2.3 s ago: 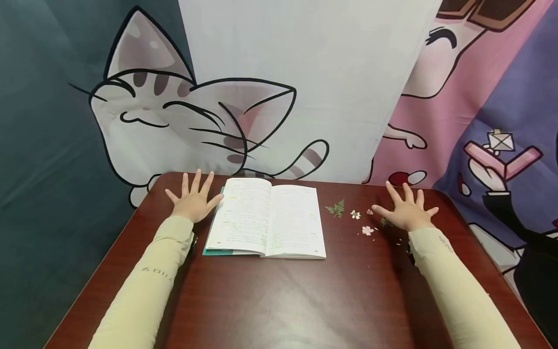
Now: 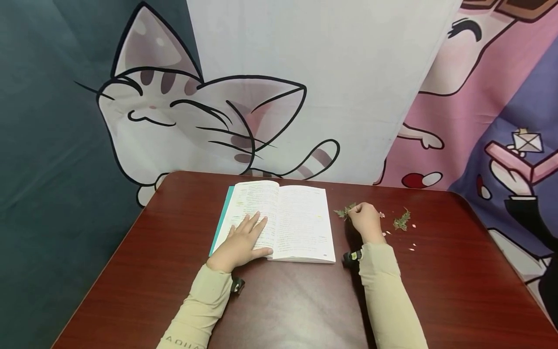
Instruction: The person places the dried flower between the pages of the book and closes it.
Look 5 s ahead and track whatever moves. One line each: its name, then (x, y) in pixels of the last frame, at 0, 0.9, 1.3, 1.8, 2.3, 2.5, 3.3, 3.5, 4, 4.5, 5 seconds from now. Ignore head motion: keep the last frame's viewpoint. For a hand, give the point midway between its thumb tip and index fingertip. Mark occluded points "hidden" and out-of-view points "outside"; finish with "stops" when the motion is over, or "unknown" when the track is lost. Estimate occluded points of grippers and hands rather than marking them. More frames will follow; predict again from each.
dried green leaf: (345, 211) (312, 203) (291, 210) (287, 219) stops
book page: (304, 223) (304, 223) (304, 223) (304, 223) (304, 223) (304, 223) (304, 223) (303, 222) (303, 220) (303, 218) (298, 212)
right hand: (354, 215) (316, 204) (294, 212) (289, 219) (288, 215) (292, 215) (307, 244) (307, 249) (307, 241) (310, 223) (317, 208)

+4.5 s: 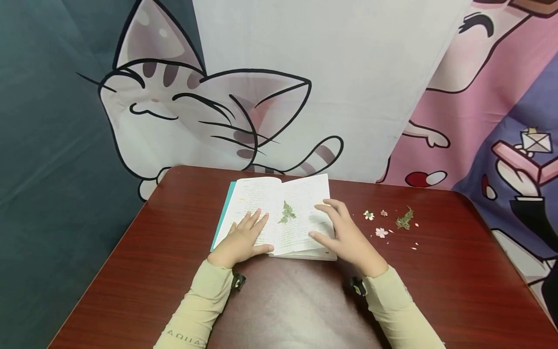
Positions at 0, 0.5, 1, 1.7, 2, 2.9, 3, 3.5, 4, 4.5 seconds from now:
book page: (305, 215) (301, 210) (284, 210) (257, 208) (254, 213) stops
right hand: (313, 221) (320, 205) (282, 216) (274, 219) (277, 219) (333, 204) (344, 202) (370, 210) (373, 219) (372, 219)

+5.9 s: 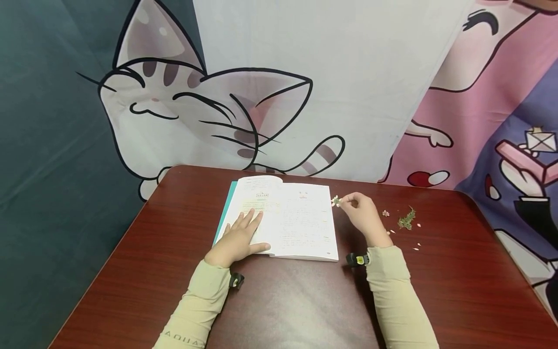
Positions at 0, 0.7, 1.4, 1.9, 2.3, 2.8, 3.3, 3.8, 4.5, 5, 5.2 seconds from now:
dried white flower: (336, 202) (297, 211) (289, 215) (287, 214) (287, 214) (287, 214) (287, 214) (287, 214) (287, 214) (287, 214) hidden
book page: (307, 220) (307, 220) (307, 220) (307, 220) (307, 220) (307, 220) (307, 220) (306, 218) (304, 211) (292, 205) (265, 205)
right hand: (343, 204) (303, 211) (295, 215) (302, 211) (319, 216) (318, 240) (321, 249) (320, 241) (320, 207) (286, 209) (279, 212)

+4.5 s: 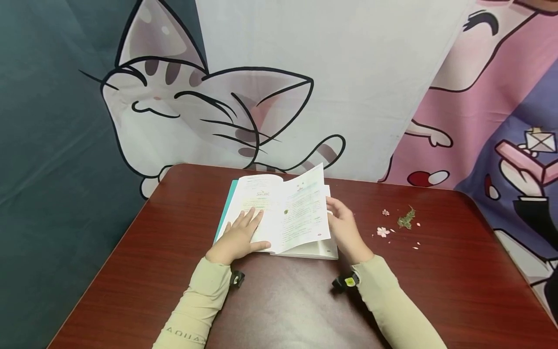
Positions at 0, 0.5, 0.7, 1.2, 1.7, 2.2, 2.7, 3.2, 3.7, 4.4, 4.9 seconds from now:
dried pink flower: (383, 232) (383, 232) (383, 232) (383, 232) (383, 232) (383, 232) (382, 232) (381, 232) (381, 232) (381, 231) (370, 224)
book page: (304, 209) (292, 204) (266, 204) (257, 209) (255, 214) stops
right hand: (320, 206) (287, 208) (279, 210) (274, 212) (277, 212) (292, 216) (342, 217) (375, 227) (385, 232) (387, 234) (376, 227)

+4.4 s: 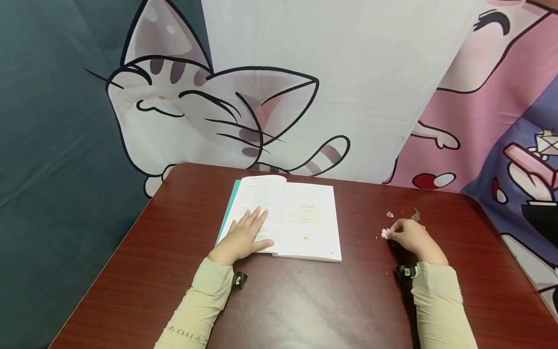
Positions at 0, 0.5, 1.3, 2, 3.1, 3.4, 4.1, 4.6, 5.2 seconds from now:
dried pink flower: (385, 234) (374, 227) (346, 220) (317, 213) (308, 207) stops
right hand: (392, 237) (380, 229) (349, 223) (319, 215) (321, 208) (334, 209) (333, 214) (335, 209) (336, 204)

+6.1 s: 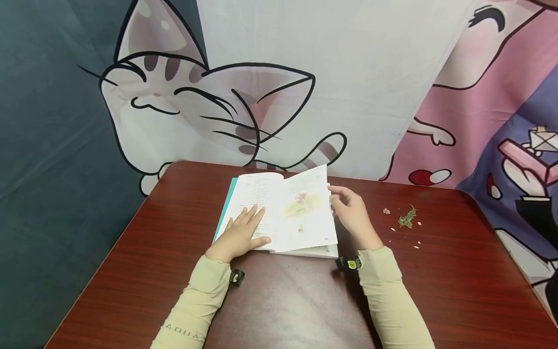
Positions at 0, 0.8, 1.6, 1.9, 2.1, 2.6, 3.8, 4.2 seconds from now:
book page: (306, 210) (295, 204) (263, 201) (258, 203) (257, 206) (256, 211) stops
right hand: (330, 193) (287, 219) (276, 222) (273, 223) (272, 222) (273, 223) (312, 201) (343, 193)

